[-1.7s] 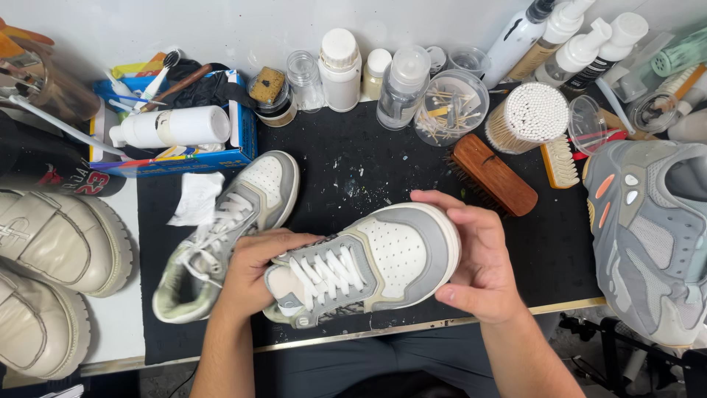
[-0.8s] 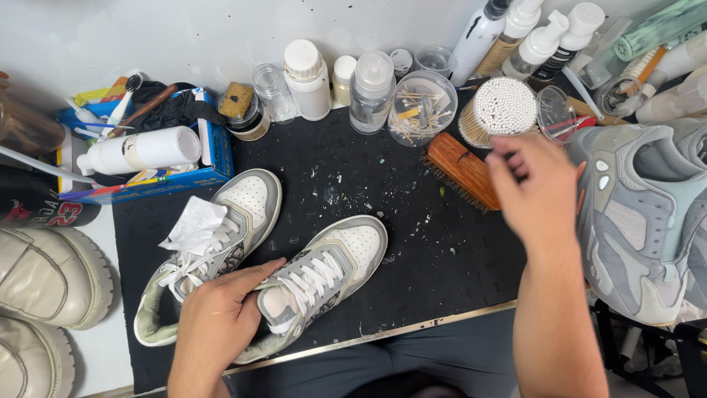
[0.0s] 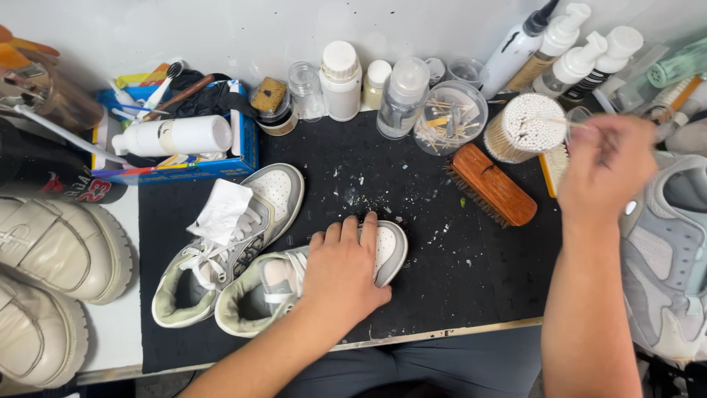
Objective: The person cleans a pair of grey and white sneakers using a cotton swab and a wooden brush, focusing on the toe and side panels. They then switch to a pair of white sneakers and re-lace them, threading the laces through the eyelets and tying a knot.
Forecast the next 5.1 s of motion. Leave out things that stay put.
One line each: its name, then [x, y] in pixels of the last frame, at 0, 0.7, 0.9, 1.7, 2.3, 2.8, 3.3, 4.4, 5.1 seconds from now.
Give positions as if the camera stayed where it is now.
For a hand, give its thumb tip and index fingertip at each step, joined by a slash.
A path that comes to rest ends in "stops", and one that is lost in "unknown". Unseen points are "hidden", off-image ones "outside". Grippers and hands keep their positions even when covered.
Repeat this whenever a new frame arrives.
grey and white sneaker: [304, 282] [312, 299] [311, 298] [312, 298] [314, 294] [296, 309] [295, 305] [294, 303] [292, 294]
cotton swab: [558, 123] [407, 267] [395, 267] [404, 248] [411, 232] [426, 235] stops
left hand: [386, 291]/[371, 211] [355, 337]/[352, 225] [357, 335]/[352, 224] [361, 337]/[355, 227] [373, 323]/[351, 218] [375, 328]/[368, 232] [377, 311]/[366, 229] [377, 314]/[365, 230] [365, 323]/[361, 226]
right hand: [588, 127]/[591, 133] [419, 267]/[412, 263] [408, 273]/[407, 264] [407, 251]/[403, 241] [412, 236]/[409, 226] [548, 198]/[557, 189] [541, 193]/[571, 169] [587, 137]/[596, 104] [653, 123]/[656, 105]

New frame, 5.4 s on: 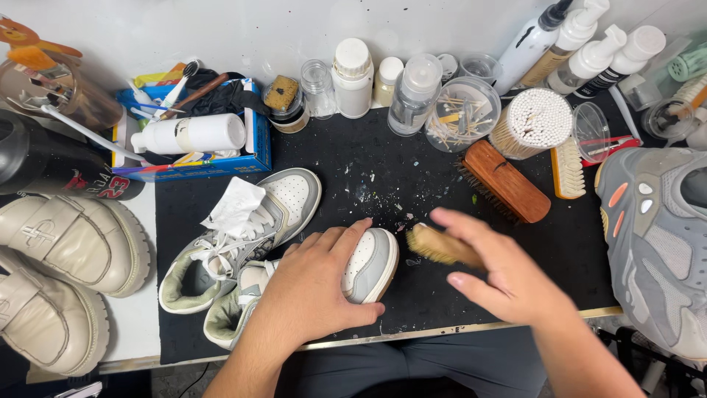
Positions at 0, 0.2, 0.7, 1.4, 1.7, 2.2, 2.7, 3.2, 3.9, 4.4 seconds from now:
grey and white sneaker: [304, 290] [305, 293] [308, 286] [305, 293] [304, 291] [320, 294] [316, 297] [317, 298] [314, 295] [318, 289]
long-handled wooden brush: [451, 250] [429, 259] [428, 264] [425, 265] [424, 273] [434, 248] [429, 245] [411, 227] [433, 268] [424, 253]
left hand: [375, 316]/[365, 218] [375, 321]/[368, 223] [381, 314]/[372, 219] [374, 323]/[372, 226] [376, 320]/[368, 221] [394, 287]/[366, 219] [391, 289]/[362, 223] [395, 297]/[373, 229] [351, 354]/[366, 244] [357, 341]/[367, 235]
right hand: [450, 274]/[440, 215] [429, 266]/[413, 229] [426, 270]/[413, 235] [424, 270]/[415, 236] [419, 283]/[407, 249] [441, 256]/[426, 218] [436, 255]/[417, 218] [416, 237]/[399, 203] [434, 280]/[411, 237] [427, 267]/[415, 224]

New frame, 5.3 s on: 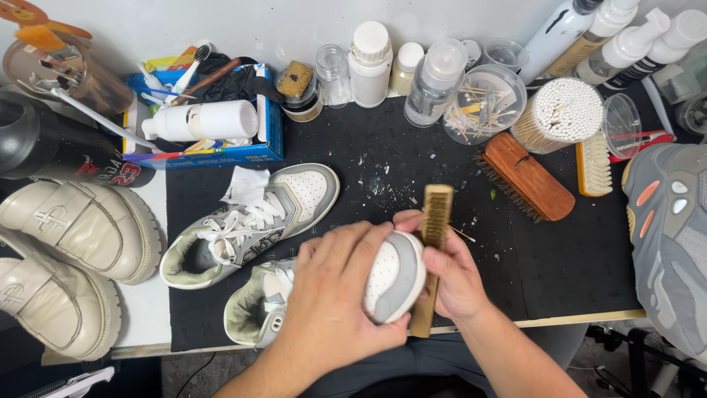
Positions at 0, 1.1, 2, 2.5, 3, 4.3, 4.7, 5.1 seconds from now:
grey and white sneaker: [326, 293] [332, 299] [353, 299] [342, 274] [342, 273] [355, 261] [349, 274] [351, 281]
long-handled wooden brush: [431, 260] [445, 265] [444, 228] [443, 231] [454, 228] [464, 236] [473, 245] [463, 246]
left hand: [401, 324]/[390, 230] [403, 334]/[389, 233] [358, 330]/[338, 244] [352, 304]/[346, 231] [356, 301]/[346, 231] [375, 295]/[336, 229] [317, 310]/[314, 243] [315, 318]/[324, 251]
right hand: [426, 252]/[406, 231] [435, 301]/[413, 244] [442, 243]/[408, 240] [444, 240]/[432, 210] [425, 252]/[408, 221] [452, 236]/[433, 204] [455, 249]/[441, 231] [436, 268]/[442, 257]

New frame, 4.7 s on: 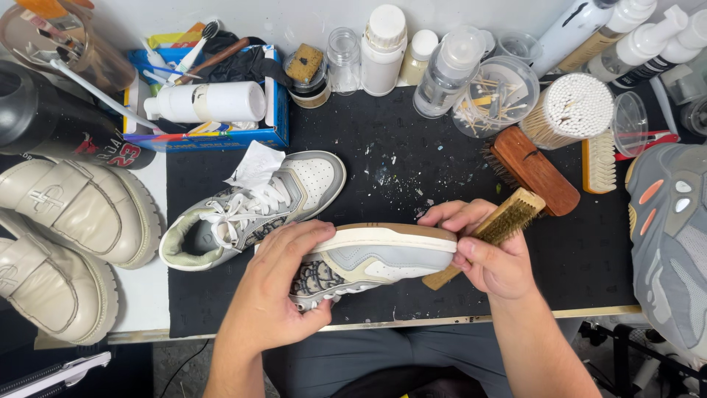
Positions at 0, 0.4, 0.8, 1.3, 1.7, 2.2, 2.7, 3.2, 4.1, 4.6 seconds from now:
grey and white sneaker: [359, 263] [361, 270] [360, 269] [361, 252] [367, 248] [388, 232] [380, 232] [383, 222] [403, 203] [421, 211]
long-handled wooden brush: [485, 238] [477, 238] [472, 241] [463, 246] [472, 229] [435, 229] [429, 222] [514, 226] [505, 249] [505, 253]
left hand: [325, 298]/[326, 230] [322, 306]/[336, 238] [310, 304]/[339, 232] [320, 243]/[362, 222] [338, 262]/[368, 208] [372, 249]/[371, 197] [355, 227]/[355, 207] [366, 250]/[311, 172] [287, 232]/[316, 203] [349, 263]/[318, 195]
right hand: [466, 241]/[453, 223] [448, 259]/[454, 249] [458, 239]/[449, 237] [485, 223]/[461, 201] [477, 202]/[464, 184] [420, 187]/[417, 157] [405, 186]/[404, 151] [487, 193]/[475, 179] [519, 226]/[504, 197] [542, 205]/[504, 191]

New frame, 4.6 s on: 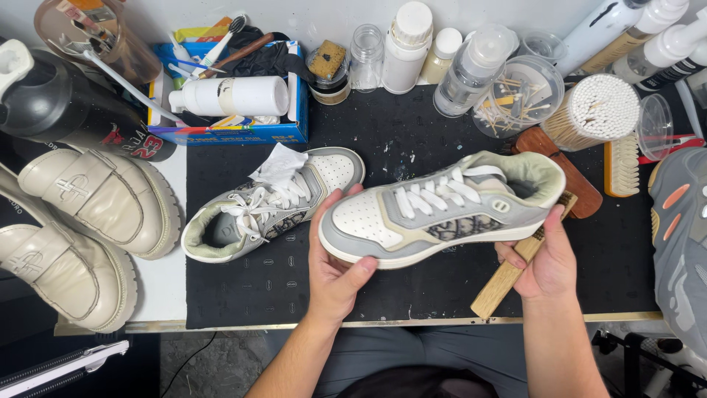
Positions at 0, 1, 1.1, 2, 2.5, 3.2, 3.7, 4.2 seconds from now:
grey and white sneaker: [442, 210] [442, 250] [433, 253] [422, 255] [401, 254] [395, 259] stops
long-handled wooden brush: [524, 254] [542, 236] [544, 232] [525, 246] [531, 249] [499, 234] [464, 219] [481, 226]
left hand: [372, 259]/[340, 191] [359, 287]/[354, 236] [347, 290]/[348, 234] [363, 302]/[370, 241] [345, 282]/[353, 231] [350, 280]/[351, 233] stops
right hand: [563, 207]/[524, 192] [555, 213]/[536, 205] [546, 212]/[530, 207] [523, 211]/[512, 204] [509, 223]/[506, 212] [444, 247]/[440, 219] [405, 245]/[388, 217] [433, 249]/[418, 218]

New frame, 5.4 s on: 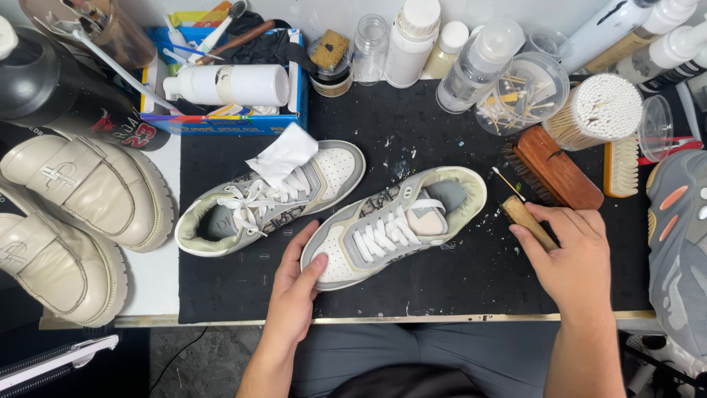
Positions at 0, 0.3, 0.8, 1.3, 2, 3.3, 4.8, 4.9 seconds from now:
grey and white sneaker: [392, 228] [392, 226] [401, 212] [415, 209] [404, 208] [421, 249] [398, 222] [394, 222]
grey and white sneaker with paper tag: [270, 198] [270, 198] [270, 198] [270, 198] [270, 198] [270, 198] [330, 220] [325, 222]
long-handled wooden brush: [538, 232] [556, 253] stops
left hand: [324, 256]/[321, 226] [363, 286]/[335, 221] [344, 272]/[338, 225] [324, 241]/[343, 219] [365, 264]/[283, 190] [250, 259]/[238, 246] [388, 302]/[349, 295] [394, 286]/[350, 283]
right hand: [514, 229]/[530, 207] [477, 237]/[500, 192] [468, 220]/[488, 153] [485, 210]/[509, 153] [508, 209]/[509, 170] [502, 226]/[486, 201] [434, 262]/[429, 215] [452, 248]/[445, 225]

